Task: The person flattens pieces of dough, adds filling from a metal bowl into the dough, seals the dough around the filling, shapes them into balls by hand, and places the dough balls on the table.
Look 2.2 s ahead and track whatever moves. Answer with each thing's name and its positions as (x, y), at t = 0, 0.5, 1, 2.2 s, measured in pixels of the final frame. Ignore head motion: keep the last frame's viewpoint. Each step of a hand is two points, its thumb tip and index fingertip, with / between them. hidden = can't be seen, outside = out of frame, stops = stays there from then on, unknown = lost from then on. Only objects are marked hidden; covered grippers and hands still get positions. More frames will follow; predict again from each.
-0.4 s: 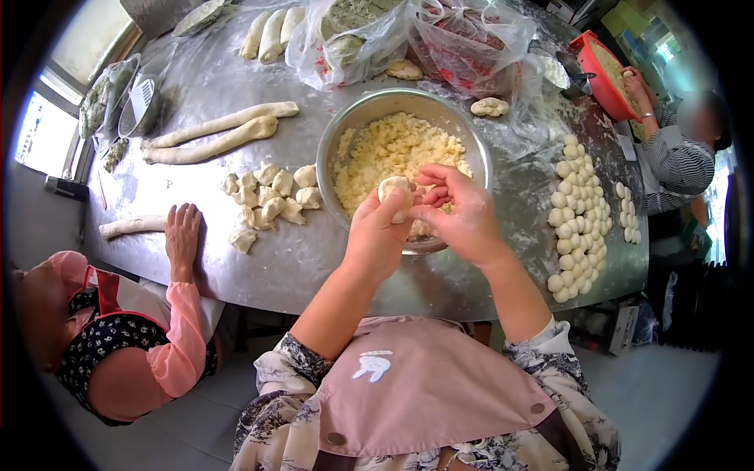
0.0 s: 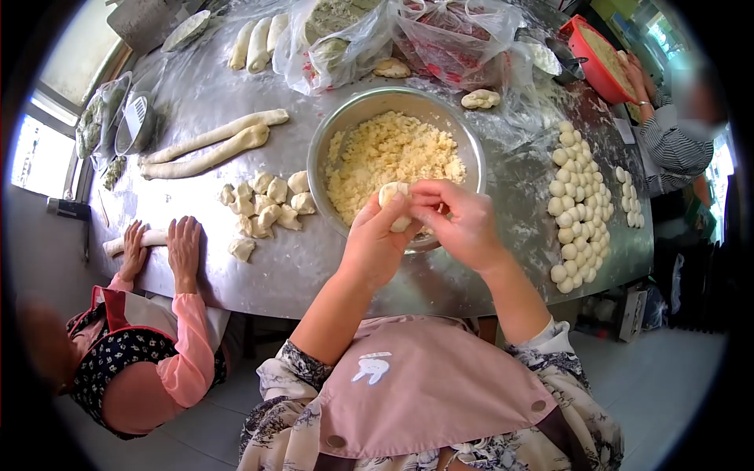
filled white dough ball: (395, 201) (422, 212) (414, 218) hidden
left hand: (394, 192)/(405, 184) (405, 192)/(430, 188) (415, 202)/(432, 184) (399, 235)/(413, 173)
right hand: (415, 207)/(419, 187) (400, 248)/(419, 172) (427, 216)/(410, 200) (416, 184)/(389, 197)

